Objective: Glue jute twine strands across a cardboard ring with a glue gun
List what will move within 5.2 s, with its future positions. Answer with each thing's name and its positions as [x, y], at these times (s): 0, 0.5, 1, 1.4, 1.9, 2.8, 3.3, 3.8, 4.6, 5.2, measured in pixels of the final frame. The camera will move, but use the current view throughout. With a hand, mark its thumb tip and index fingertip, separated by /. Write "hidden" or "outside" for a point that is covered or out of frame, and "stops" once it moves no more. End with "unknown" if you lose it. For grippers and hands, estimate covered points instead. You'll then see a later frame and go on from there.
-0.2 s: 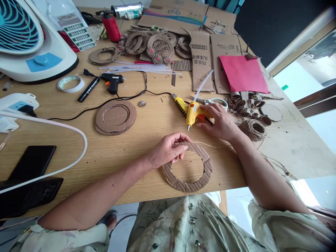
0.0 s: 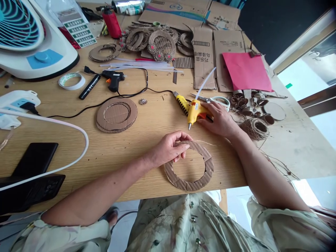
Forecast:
cardboard ring: [189, 166] [188, 162] [186, 157] [188, 164] stops
yellow glue gun: [197, 111] [218, 96] [222, 97] [209, 108] [206, 111] [204, 112] [205, 111] stops
left hand: [191, 146]/[191, 143] [190, 143]/[191, 138] [187, 139]/[189, 134] [191, 148]/[191, 143] [193, 148]/[191, 142] [191, 145]/[190, 133] [191, 146]/[189, 129] [191, 146]/[191, 127] stops
right hand: [198, 120]/[199, 105] [218, 106]/[215, 98] [221, 109]/[216, 102] [208, 125]/[211, 105] [207, 123]/[210, 103] [207, 123]/[209, 105] [208, 123]/[211, 104] [210, 122]/[214, 102] stops

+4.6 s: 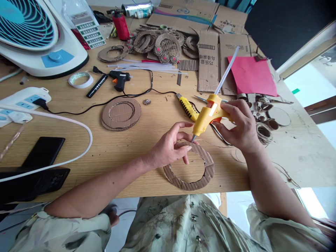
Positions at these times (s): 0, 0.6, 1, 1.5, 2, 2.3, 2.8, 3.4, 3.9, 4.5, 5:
yellow glue gun: [210, 113] [210, 113] [210, 113] [211, 112] [211, 112] [212, 112] [218, 106] [198, 113] stops
jute twine strand: hidden hidden hidden hidden hidden hidden [206, 141] [209, 143] [199, 141] stops
right hand: [213, 124]/[217, 106] [214, 124]/[217, 106] [214, 123]/[217, 105] [214, 123]/[218, 105] [214, 123]/[218, 106] [214, 123]/[218, 105] [217, 117]/[222, 100] [201, 121]/[203, 109] [204, 145]/[197, 136] [203, 143]/[203, 145] [203, 144]/[203, 146]

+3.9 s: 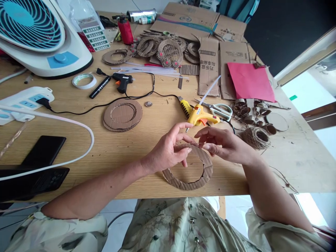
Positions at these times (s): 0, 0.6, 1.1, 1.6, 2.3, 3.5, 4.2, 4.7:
cardboard ring: [187, 167] [187, 166] [187, 166] [187, 165] [194, 161] [198, 168] [200, 162] [197, 165]
left hand: [192, 149]/[194, 129] [192, 149]/[192, 129] [191, 147]/[191, 129] [191, 146]/[190, 128] [185, 130]/[190, 128] [192, 138]/[197, 138] [191, 139]/[200, 136] [190, 141]/[197, 138]
right hand: [204, 148]/[197, 139] [203, 146]/[203, 148] [203, 146]/[203, 148] [202, 146]/[202, 149] [205, 146]/[198, 142] [206, 148]/[198, 144] [208, 144]/[201, 141] [206, 148]/[198, 145]

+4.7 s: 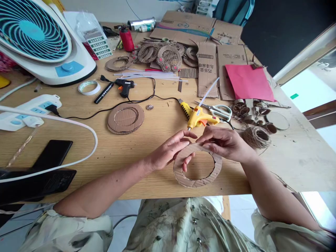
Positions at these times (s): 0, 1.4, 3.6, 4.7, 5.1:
cardboard ring: [197, 165] [197, 167] [189, 162] stops
jute twine strand: hidden hidden [222, 149] [214, 146] [212, 145]
left hand: [190, 141]/[197, 138] [188, 138]/[196, 140] [187, 134]/[190, 140] [188, 135]/[192, 142] [192, 144]/[193, 139]

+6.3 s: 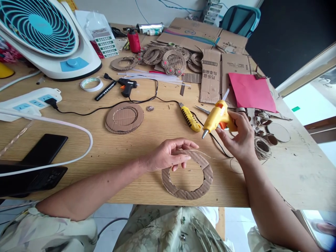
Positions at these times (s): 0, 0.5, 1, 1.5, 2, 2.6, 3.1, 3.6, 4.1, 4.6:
yellow glue gun: [218, 117] [219, 120] [212, 125] [211, 126] [214, 127] [198, 121] stops
jute twine strand: [213, 157] [212, 156] [214, 158] [214, 158] [214, 159] [212, 158] [199, 151] stops
left hand: [193, 159]/[198, 150] [193, 158]/[199, 150] [193, 161]/[198, 149] [192, 161]/[198, 149] [192, 162]/[197, 144] [194, 164]/[185, 151] [194, 160]/[183, 149] [193, 160]/[186, 147] [193, 160]/[193, 150] [193, 157]/[189, 153]
right hand: [214, 130]/[223, 114] [215, 134]/[225, 115] [211, 138]/[220, 118] [212, 138]/[220, 119] [214, 137]/[221, 120] [201, 128]/[204, 117] [203, 151]/[195, 149] [202, 155]/[200, 156] stops

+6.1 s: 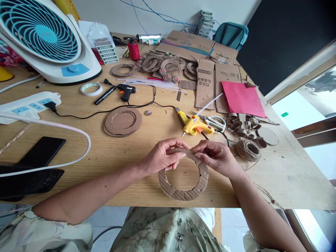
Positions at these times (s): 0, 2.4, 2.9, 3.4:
cardboard ring: [183, 174] [189, 169] [189, 177] [183, 169]
right hand: [196, 156]/[191, 153] [202, 150]/[197, 148] [201, 154]/[195, 152] [203, 153]/[197, 147]

